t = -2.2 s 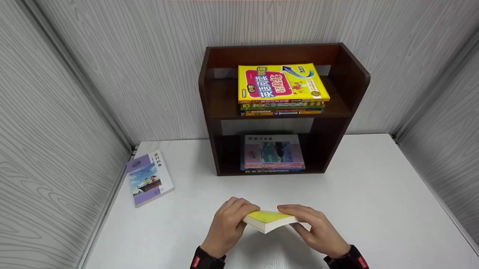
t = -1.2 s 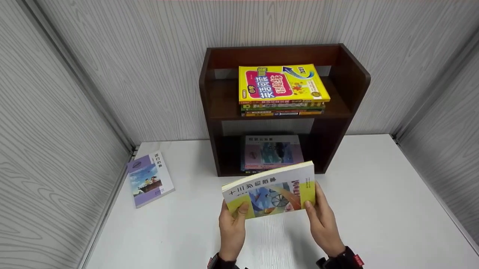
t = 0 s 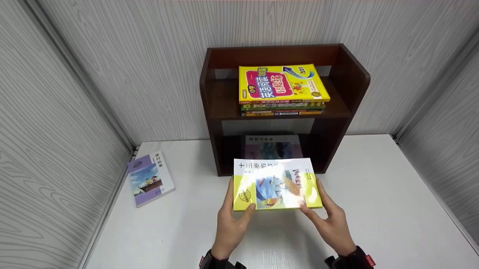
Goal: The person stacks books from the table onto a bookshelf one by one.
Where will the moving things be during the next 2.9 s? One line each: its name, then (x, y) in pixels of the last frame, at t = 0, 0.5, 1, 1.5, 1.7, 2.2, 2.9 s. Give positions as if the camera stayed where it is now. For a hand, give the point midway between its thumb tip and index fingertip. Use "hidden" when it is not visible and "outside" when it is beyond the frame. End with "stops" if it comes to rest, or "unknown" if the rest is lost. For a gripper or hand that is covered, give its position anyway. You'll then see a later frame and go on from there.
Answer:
yellow and white illustrated book: (276, 185) (286, 168) (293, 133) (290, 102) (288, 96) (285, 94) (284, 87)
left hand: (241, 186) (245, 173) (248, 139) (248, 106) (248, 101) (248, 97) (251, 92)
right hand: (307, 190) (321, 175) (331, 141) (327, 107) (323, 102) (316, 96) (314, 91)

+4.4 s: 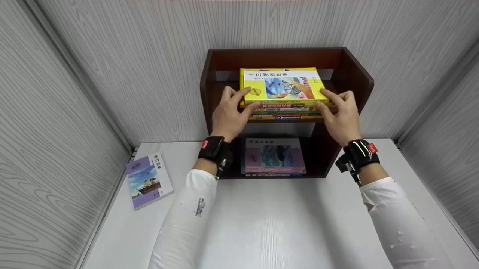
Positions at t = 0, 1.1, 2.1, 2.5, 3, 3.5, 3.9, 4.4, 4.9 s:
purple book with a boat illustration: (149, 181) (149, 181) (149, 181) (148, 181) (153, 185) (154, 186) (155, 187) (163, 194) (182, 191)
left hand: (252, 93) (245, 110) (201, 174) (166, 179) (168, 185) (170, 188) (165, 186) (168, 195) (175, 201)
right hand: (316, 93) (319, 111) (297, 186) (298, 200) stops

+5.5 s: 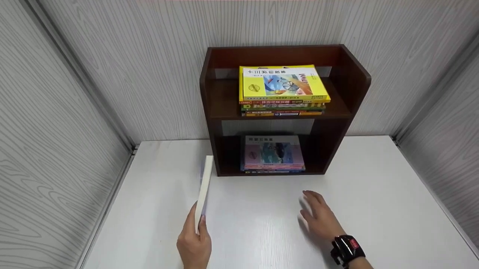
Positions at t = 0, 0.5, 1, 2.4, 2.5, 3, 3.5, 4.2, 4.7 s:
purple book with a boat illustration: (203, 193) (245, 185) (276, 199) (286, 199) (284, 198) (275, 215) (272, 209) (268, 199) (273, 196)
left hand: (197, 205) (235, 203) (264, 212) (272, 217) (265, 210) (265, 204) (245, 197) (234, 192) (236, 192)
right hand: (299, 197) (285, 192) (287, 191) (293, 192) (291, 195) (277, 211) (293, 198) (304, 192) (301, 196)

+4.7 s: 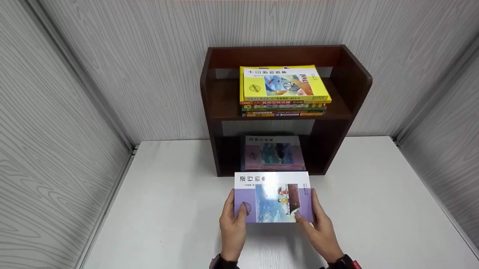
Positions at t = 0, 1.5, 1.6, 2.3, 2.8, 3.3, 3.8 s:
purple book with a boat illustration: (273, 197) (277, 165) (276, 164) (276, 158) (275, 153) stops
left hand: (236, 193) (253, 168) (254, 167) (254, 161) (251, 157) stops
right hand: (301, 196) (298, 166) (297, 165) (295, 160) (296, 156) stops

